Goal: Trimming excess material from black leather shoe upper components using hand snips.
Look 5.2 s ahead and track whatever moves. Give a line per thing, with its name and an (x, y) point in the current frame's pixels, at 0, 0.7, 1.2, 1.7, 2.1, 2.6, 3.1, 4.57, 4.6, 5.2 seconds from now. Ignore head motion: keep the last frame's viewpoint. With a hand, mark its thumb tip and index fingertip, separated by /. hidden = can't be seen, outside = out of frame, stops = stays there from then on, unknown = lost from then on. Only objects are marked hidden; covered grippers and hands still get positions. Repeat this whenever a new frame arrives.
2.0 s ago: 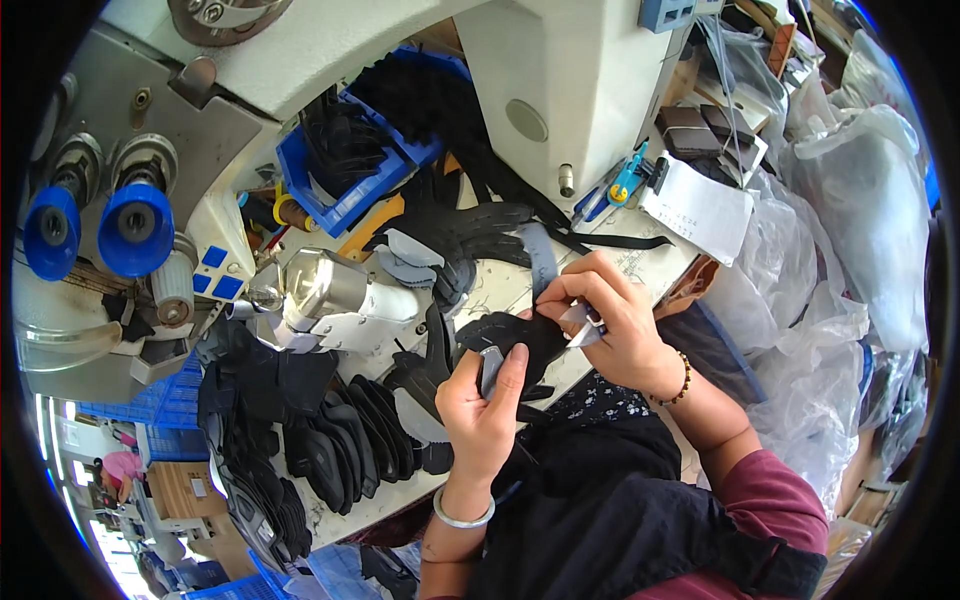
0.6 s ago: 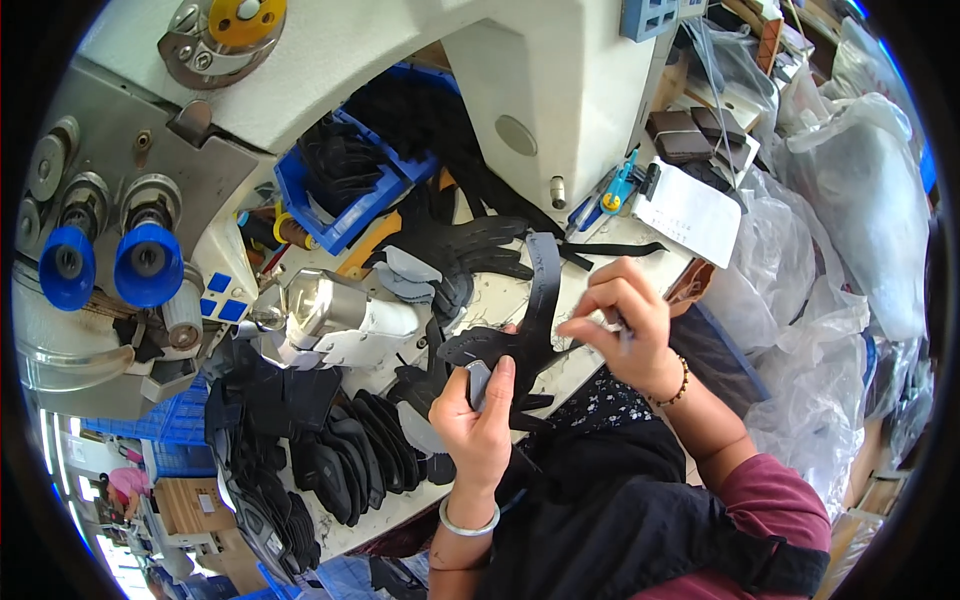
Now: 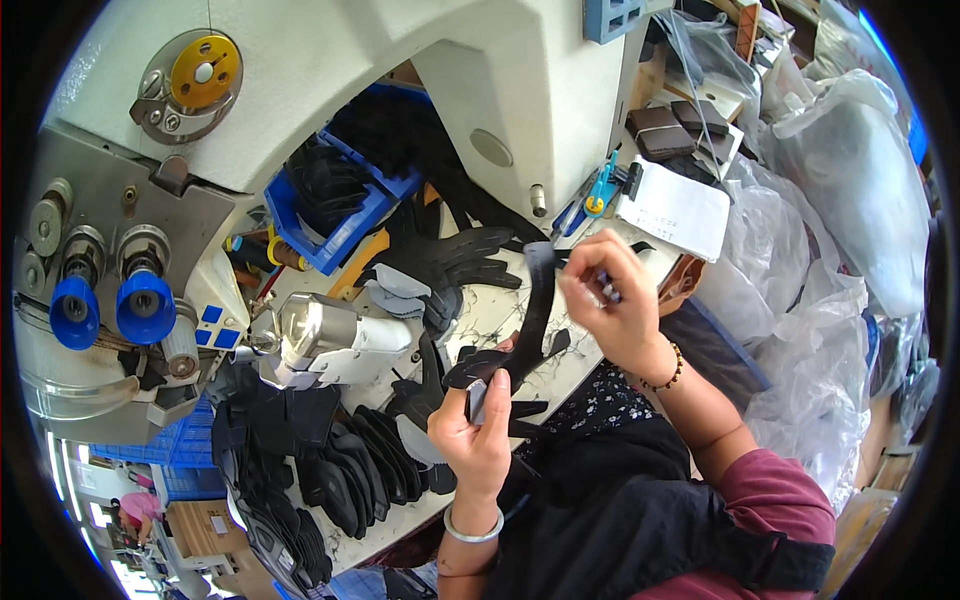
dark-handled thread snips: (606, 286) (632, 252) (589, 262) (587, 243) (638, 226) (549, 363) (541, 365) (522, 316) (523, 315) (598, 276)
black leather shoe upper with grey patch: (507, 364) (506, 366) (509, 363) (513, 364) (509, 362) (487, 359) (492, 361) (504, 423) (505, 422) (494, 416)
left hand: (500, 371)/(502, 379) (497, 374)/(500, 382) (504, 369)/(506, 383) (503, 372)/(503, 383) (499, 370)/(496, 363) (491, 361)/(490, 370) (506, 374)/(490, 364) (483, 373)/(494, 402) (483, 373)/(494, 403) (440, 373)/(459, 389)
right hand: (559, 285)/(570, 272) (582, 239)/(597, 229) (545, 264)/(550, 237) (537, 262)/(544, 248) (631, 165)/(617, 187) (521, 355)/(507, 330) (529, 336)/(520, 321) (493, 358)/(478, 344) (493, 358)/(480, 346) (590, 249)/(552, 298)

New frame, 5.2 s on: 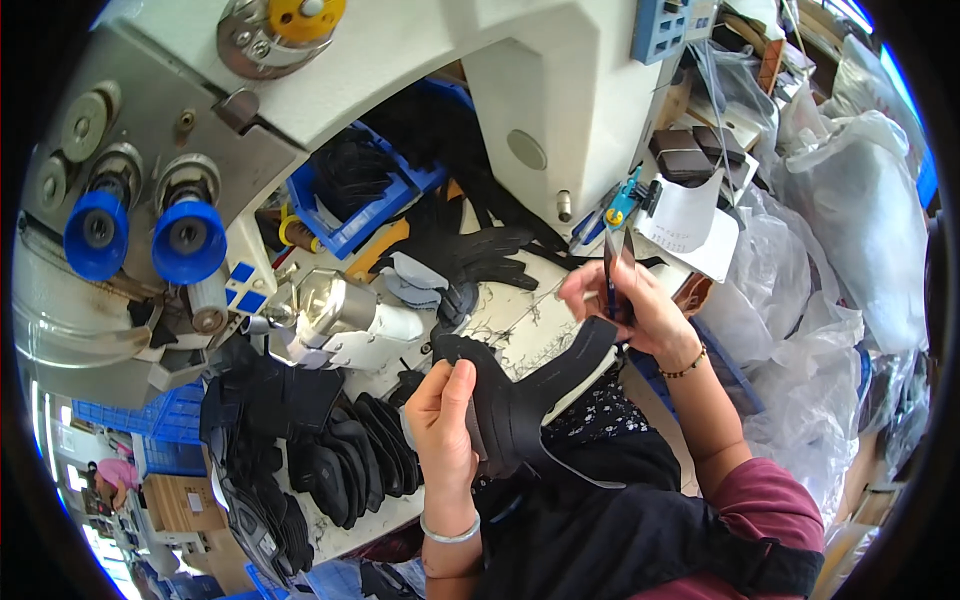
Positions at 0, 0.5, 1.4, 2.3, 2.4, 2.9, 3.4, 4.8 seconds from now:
dark-handled thread snips: (618, 280) (617, 274) (548, 334) (580, 270) (537, 254) (490, 225) (616, 258) (589, 343)
black leather shoe upper with grey patch: (511, 408) (502, 370) (492, 379) (436, 470) (431, 408) (448, 407) stops
black leather shoe upper with grey patch: (453, 255) (453, 255) (453, 255) (453, 255) (453, 255) (455, 252) (498, 309) (497, 321)
left hand: (455, 363)/(472, 381) (498, 360)/(442, 341) (489, 350)/(480, 319) (430, 480)/(424, 447) (495, 412)/(496, 383) (484, 376)/(469, 355) (436, 320)/(495, 300) (523, 355)/(530, 342)
right hand: (614, 253)/(570, 299) (575, 298)/(577, 309) (511, 338)/(500, 306) (571, 291)/(583, 287) (523, 264)/(527, 250) (497, 237)/(498, 224) (574, 284)/(572, 273) (546, 344)/(553, 317)

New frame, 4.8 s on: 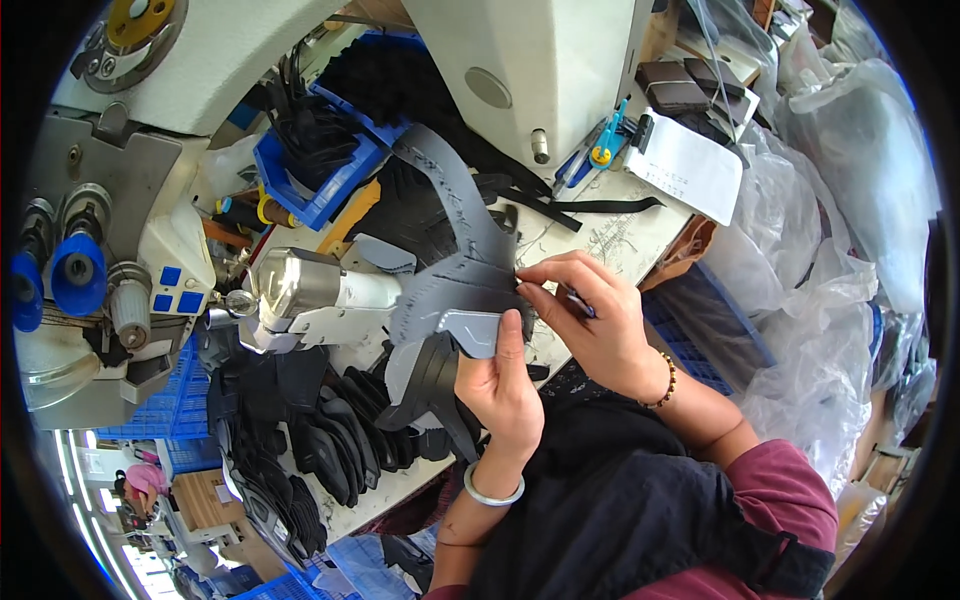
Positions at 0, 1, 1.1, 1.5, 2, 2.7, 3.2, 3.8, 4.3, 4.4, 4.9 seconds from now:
dark-handled thread snips: (576, 301) (587, 263) (583, 276) (546, 318) (544, 309) (544, 321) (588, 324) (592, 302) (550, 338) (568, 353) (534, 359)
black leather shoe upper with grey patch: (473, 282) (449, 265) (450, 262) (466, 272) (453, 270) (435, 267) (426, 270) (421, 271) (413, 275) (404, 272) (405, 277)
left hand: (502, 319)/(510, 303) (473, 321)/(487, 321) (471, 318)/(484, 320) (493, 328)/(500, 316) (485, 322)/(498, 320) (453, 316)/(470, 305) (426, 311)/(442, 284) (436, 306)/(445, 287) (439, 321)/(437, 283) (421, 316)/(417, 279) (434, 330)/(438, 290)
right hand: (528, 305)/(533, 274) (550, 248)/(562, 240) (547, 263)/(552, 243) (531, 307)/(524, 277) (523, 303)/(523, 280) (522, 324)/(524, 302) (533, 348)/(536, 315) (539, 314)/(548, 309) (509, 349)/(518, 327) (522, 363)/(527, 344) (512, 366)/(506, 333)

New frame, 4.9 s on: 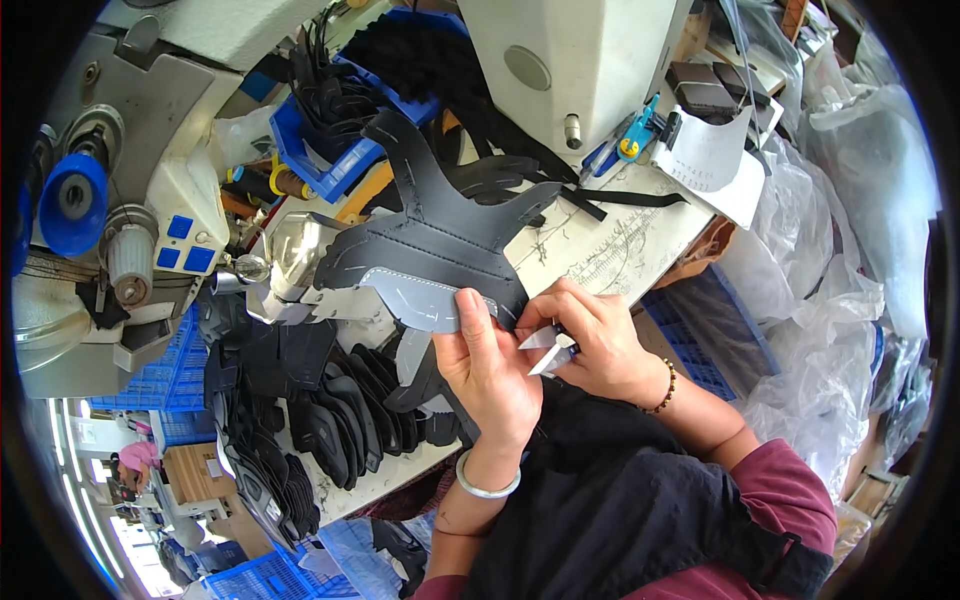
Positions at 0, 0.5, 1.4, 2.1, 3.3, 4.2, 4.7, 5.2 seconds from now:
dark-handled thread snips: (555, 346) (641, 262) (656, 205) (620, 267) (641, 311) (629, 250) (607, 254) (604, 329)
black leather shoe upper with grey patch: (438, 249) (443, 247) (442, 252) (458, 258) (447, 270) (481, 272) (481, 328) (518, 326)
left hand: (460, 308)/(465, 268) (440, 295)/(441, 253) (429, 302)/(436, 256) (517, 268)/(519, 246) (513, 271)/(526, 264) (555, 297)/(556, 290) (577, 356)/(580, 339) (495, 329)/(498, 305)
right hand: (531, 352)/(529, 318) (581, 248)/(587, 228) (602, 204)/(611, 174) (569, 278)/(558, 252) (576, 316)/(593, 261) (585, 265)/(565, 256) (577, 272)/(539, 276) (572, 370)/(570, 355)

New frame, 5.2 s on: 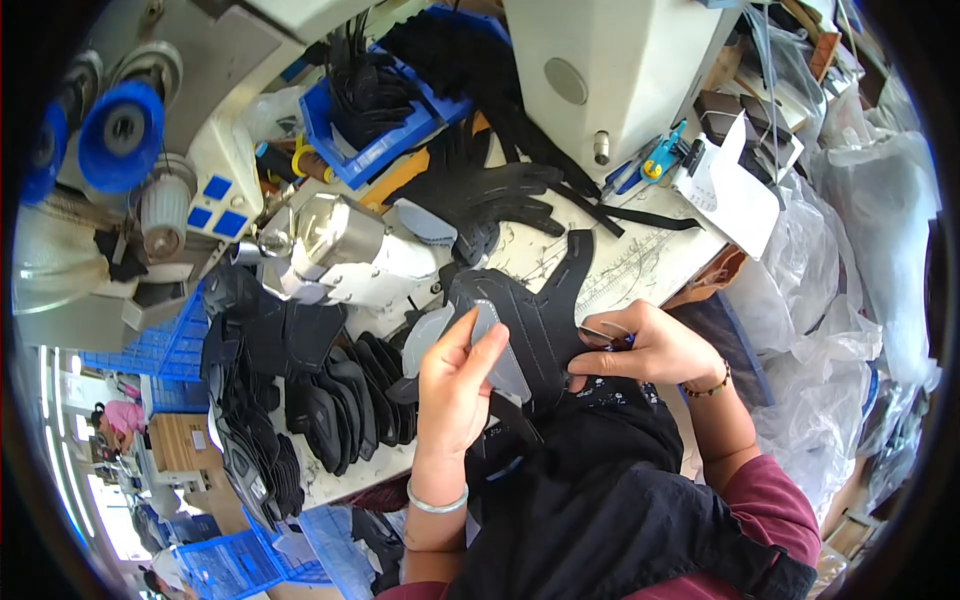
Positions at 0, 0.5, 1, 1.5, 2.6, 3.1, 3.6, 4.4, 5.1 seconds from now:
dark-handled thread snips: (612, 340) (612, 332) (653, 265) (597, 312) (615, 268) (623, 317) (731, 227) (643, 276) (636, 275)
black leather shoe upper with grey patch: (530, 330) (524, 343) (534, 346) (540, 349) (540, 348) (552, 349) (561, 353) (568, 334) (567, 334)
left hand: (507, 330)/(511, 307) (496, 341)/(493, 322) (506, 337)/(503, 321) (548, 350)/(522, 316) (539, 346)/(514, 319) (546, 338)/(512, 292) (577, 425)/(600, 393) (576, 377)/(600, 342) (580, 377)/(600, 343)
right hand: (577, 377)/(577, 363) (556, 313)/(585, 265) (600, 267)/(613, 259) (579, 340)/(573, 319) (600, 290)/(595, 282) (627, 335)/(625, 314) (720, 227)/(710, 214) (642, 292)/(651, 284) (637, 288)/(647, 277)

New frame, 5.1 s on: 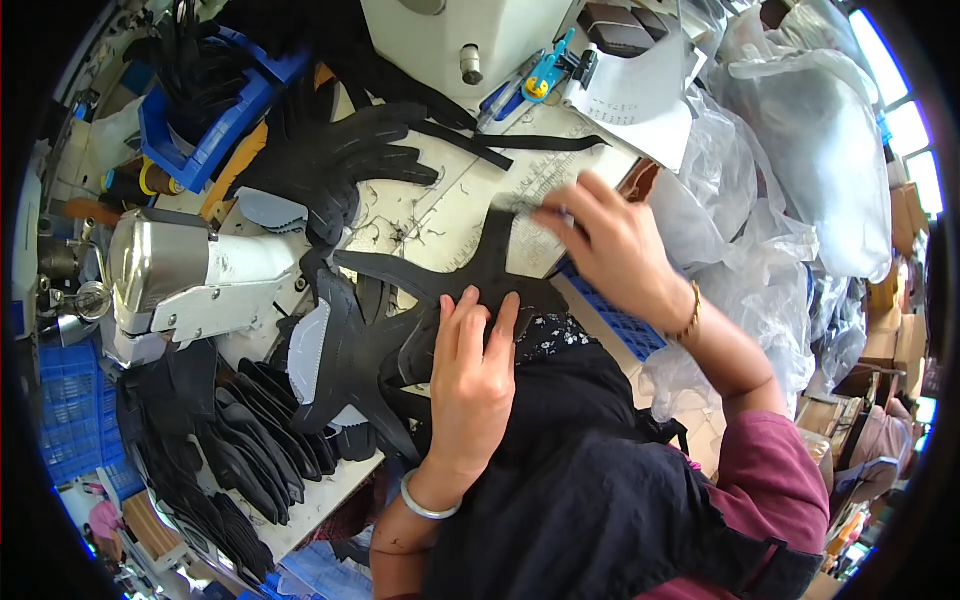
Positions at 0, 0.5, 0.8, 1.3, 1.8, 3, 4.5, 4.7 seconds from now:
dark-handled thread snips: (540, 210) (524, 275) (564, 184) (528, 252) (574, 190) (535, 192) (601, 268) (589, 294)
right hand: (544, 225)/(555, 210) (530, 284)/(539, 267) (551, 206)/(567, 196) (539, 259)/(549, 247) (571, 202)/(584, 192) (546, 205)/(539, 182) (575, 304)/(566, 288) (557, 322)/(554, 294)

